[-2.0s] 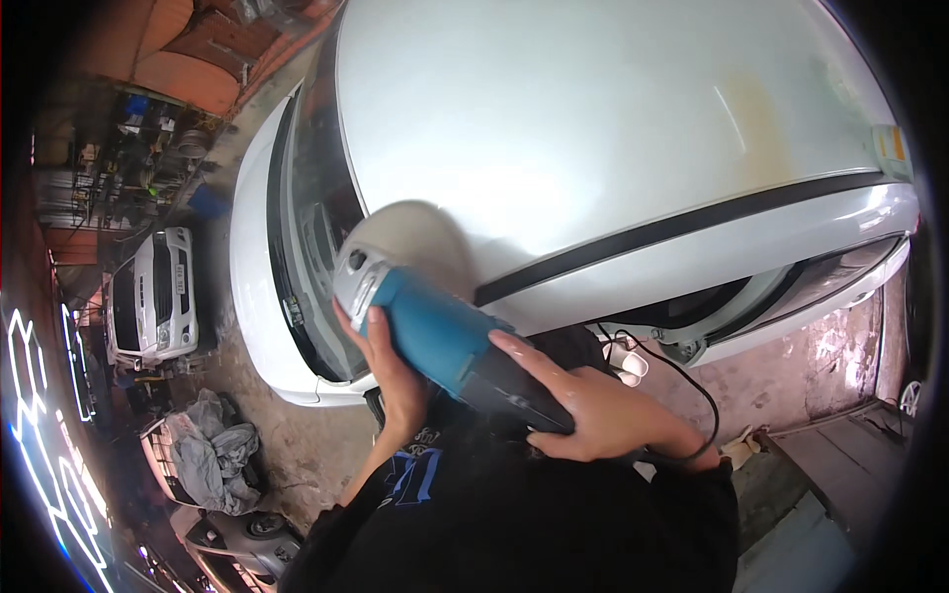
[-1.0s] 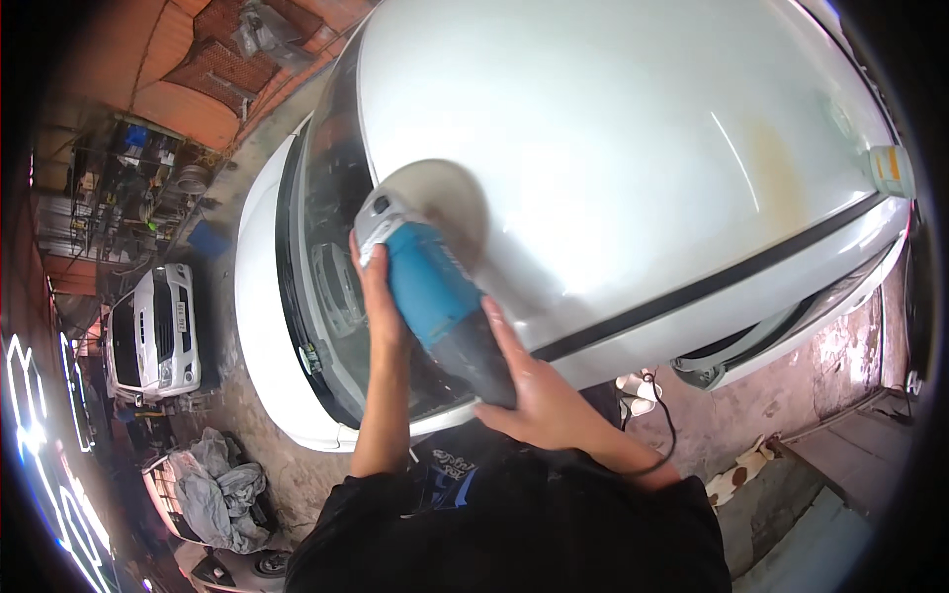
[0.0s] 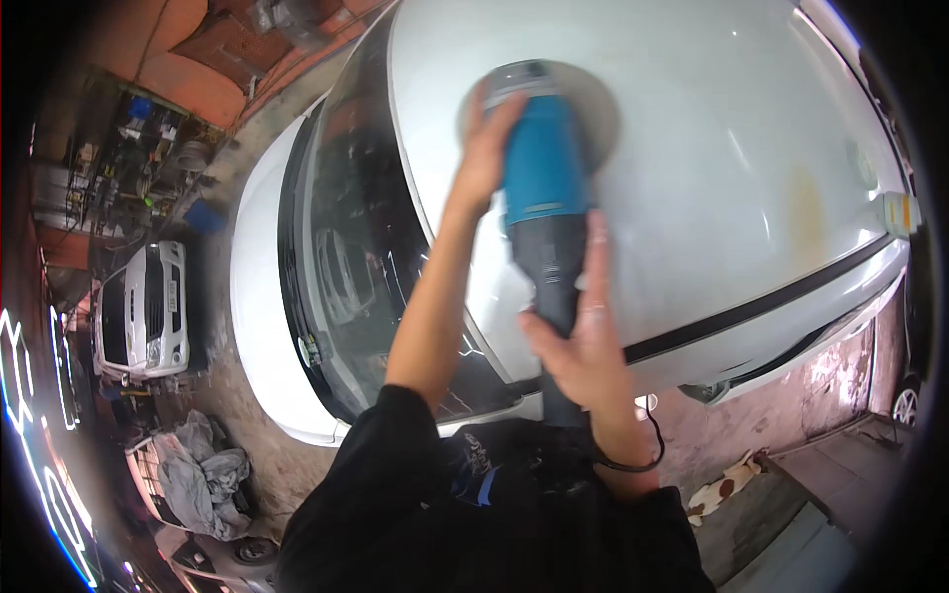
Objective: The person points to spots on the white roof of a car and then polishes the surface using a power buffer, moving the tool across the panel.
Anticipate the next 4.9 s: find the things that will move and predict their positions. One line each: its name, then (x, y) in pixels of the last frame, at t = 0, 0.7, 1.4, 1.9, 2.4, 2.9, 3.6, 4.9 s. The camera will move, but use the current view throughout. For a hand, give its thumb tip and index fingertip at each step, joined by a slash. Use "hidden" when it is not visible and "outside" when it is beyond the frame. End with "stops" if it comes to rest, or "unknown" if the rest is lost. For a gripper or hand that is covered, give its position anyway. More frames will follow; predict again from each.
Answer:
blue Makita power buffer: (544, 185) (473, 103) (398, 166) (429, 196) (666, 245) (483, 305) (565, 351) (486, 335)
left hand: (510, 100)/(491, 89) (436, 38)/(462, 47) (366, 105)/(386, 99) (390, 123)/(418, 116) (681, 138)/(636, 91) (437, 236)/(409, 188) (594, 388)/(517, 243) (535, 388)/(492, 227)
right hand: (530, 315)/(602, 215) (452, 201)/(513, 116) (397, 266)/(440, 178) (424, 317)/(474, 220) (598, 363)/(693, 303) (491, 417)/(565, 344) (517, 447)/(591, 396) (397, 420)/(483, 380)

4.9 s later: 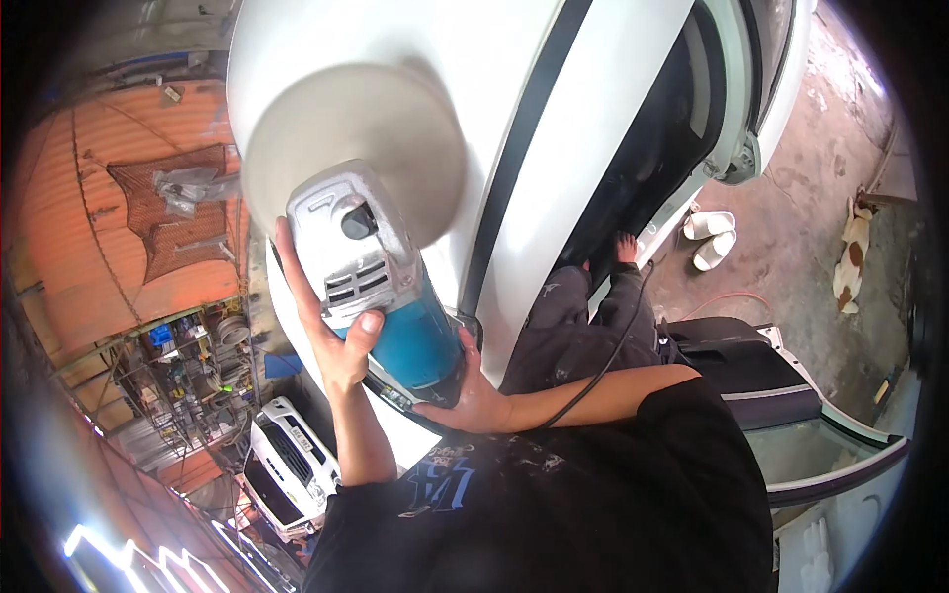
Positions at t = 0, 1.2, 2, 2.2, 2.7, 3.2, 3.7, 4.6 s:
blue Makita power buffer: (385, 289) (394, 188) (419, 114) (422, 107) (344, 238) (380, 148) (345, 212) (386, 75)
left hand: (382, 308)/(273, 223) (424, 176)/(315, 46) (430, 35)/outside (433, 27)/outside (288, 195)/(239, 142) (322, 75)/(279, 33) (271, 164)/(251, 132) (273, 24)/(313, 7)
right hand: (417, 410)/(463, 325) (377, 366)/(452, 262) (378, 324)/(475, 201) (381, 315)/(483, 194) (379, 371)/(424, 256) (387, 319)/(470, 195) (388, 361)/(433, 233) (411, 275)/(499, 118)

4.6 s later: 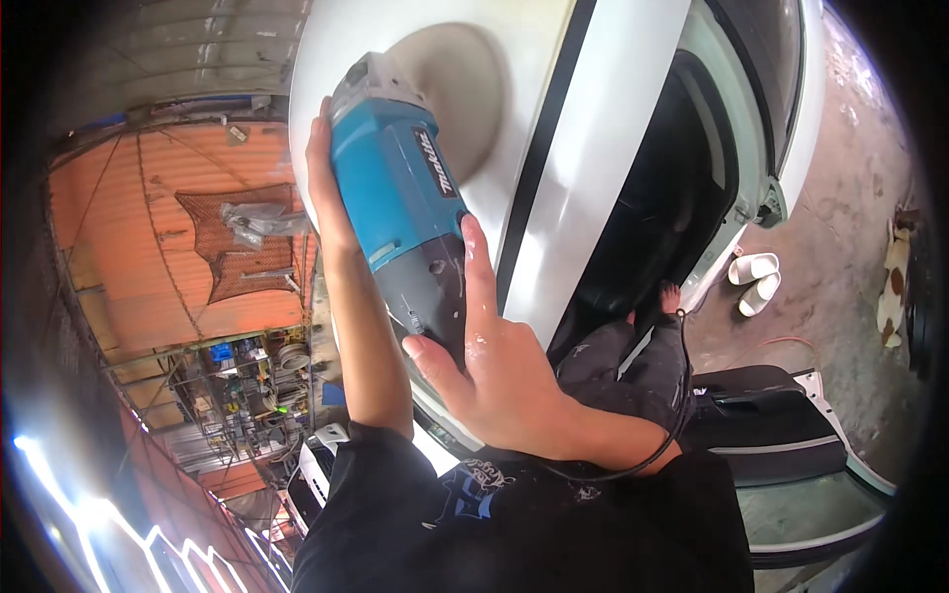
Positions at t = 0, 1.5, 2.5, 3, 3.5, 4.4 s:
blue Makita power buffer: (403, 185) (373, 177) (351, 164) (346, 287) (326, 163) (358, 304)
left hand: (314, 132)/(348, 106) (307, 133)/(360, 109) (295, 133)/(328, 117) (313, 292)/(332, 269) (279, 150)/(315, 136) (309, 315)/(339, 287)
right hand: (416, 347)/(485, 226) (387, 306)/(428, 183) (339, 253)/(371, 163) (376, 346)/(368, 266) (328, 232)/(361, 147) (399, 374)/(392, 282)

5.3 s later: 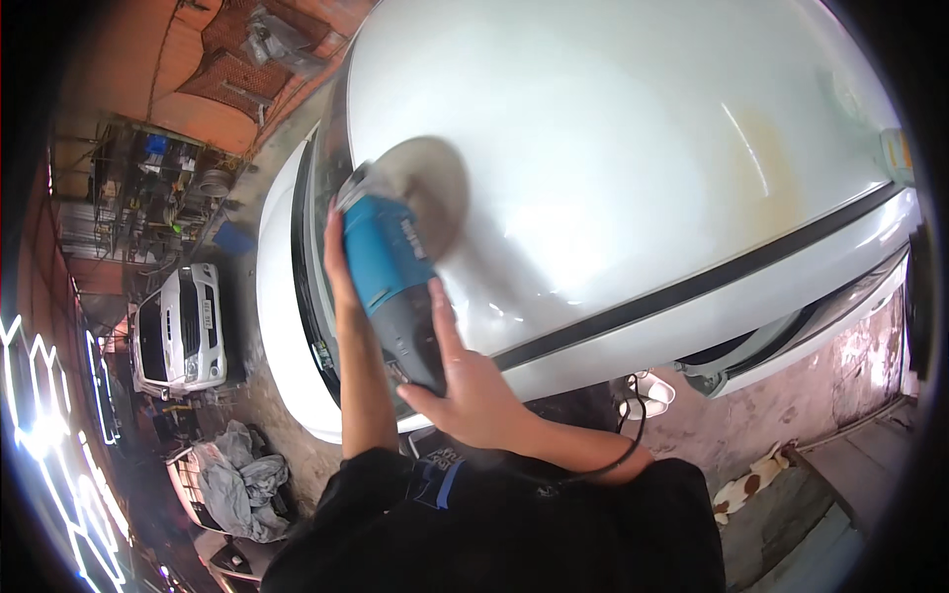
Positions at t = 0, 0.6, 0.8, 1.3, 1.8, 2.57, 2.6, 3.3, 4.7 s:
blue Makita power buffer: (391, 259) (387, 135) (435, 94) (340, 184) (393, 135) (459, 83) (458, 84) (379, 136) (557, 222)
left hand: (333, 213)/(365, 193) (339, 79)/(386, 88) (395, 23)/(443, 47) (276, 143)/(324, 144) (315, 100)/(366, 115) (390, 11)/(467, 37) (387, 12)/(466, 36) (292, 137)/(346, 140) (536, 106)/(516, 87)
right hand: (410, 390)/(448, 283) (367, 245)/(435, 149) (403, 194)/(487, 110) (331, 277)/(376, 186) (359, 253)/(418, 153) (409, 237)/(474, 128) (408, 237)/(474, 129) (375, 265)/(420, 162) (521, 371)/(610, 278)

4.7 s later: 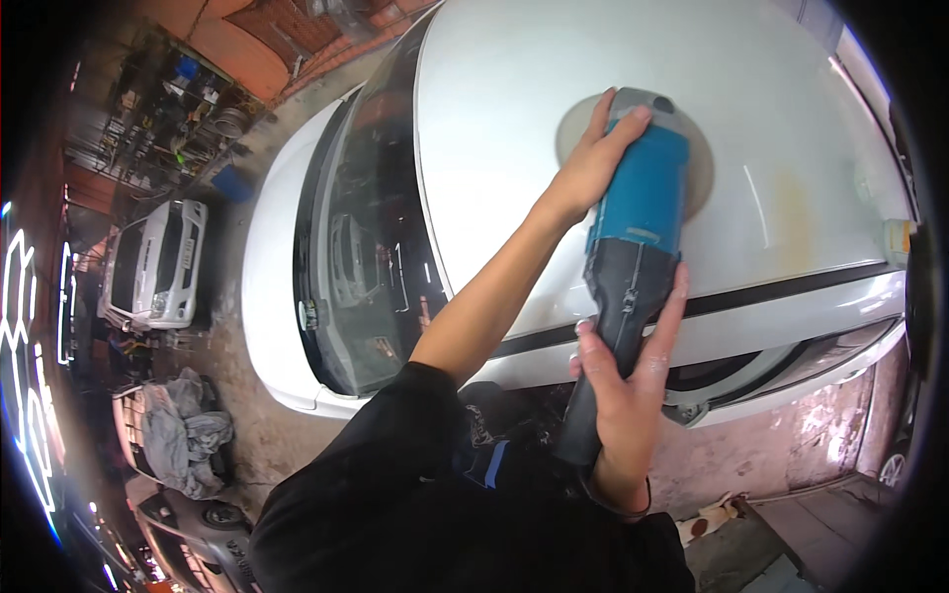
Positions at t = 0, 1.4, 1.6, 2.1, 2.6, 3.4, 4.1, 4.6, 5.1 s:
blue Makita power buffer: (638, 215) (632, 199) (635, 197) (452, 199) (436, 146) (463, 112) (506, 197) (592, 296) (545, 320)
left hand: (647, 115)/(611, 97) (636, 100)/(610, 85) (632, 102)/(602, 82) (414, 136)/(405, 131) (403, 98)/(406, 104) (425, 54)/(450, 67) (438, 103)/(471, 109) (546, 192)/(548, 161) (503, 246)/(464, 187)
right hand: (591, 337)/(671, 273) (580, 315)/(663, 243) (589, 311)/(670, 242) (455, 292)/(485, 204) (439, 223)/(481, 144) (443, 199)/(507, 125) (502, 357)/(564, 242) (576, 450)/(639, 346) (552, 467)/(591, 365)

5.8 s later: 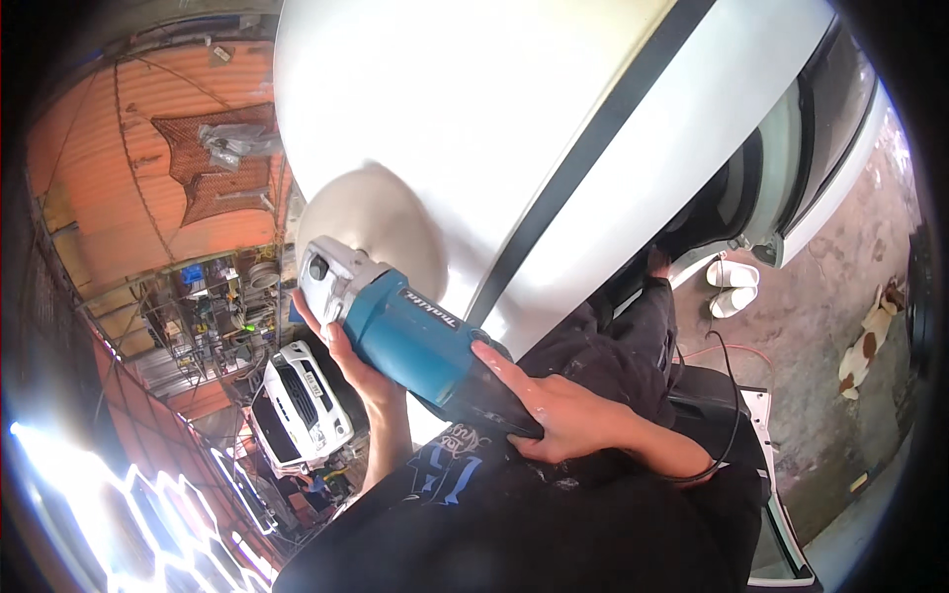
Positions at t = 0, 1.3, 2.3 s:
blue Makita power buffer: (408, 334) (455, 244) (288, 362)
left hand: (326, 325)/(303, 284) (378, 231)/(366, 182) (268, 409)/(260, 323)
right hand: (521, 439)/(484, 337) (548, 453)/(587, 297) (726, 376)/(730, 343)

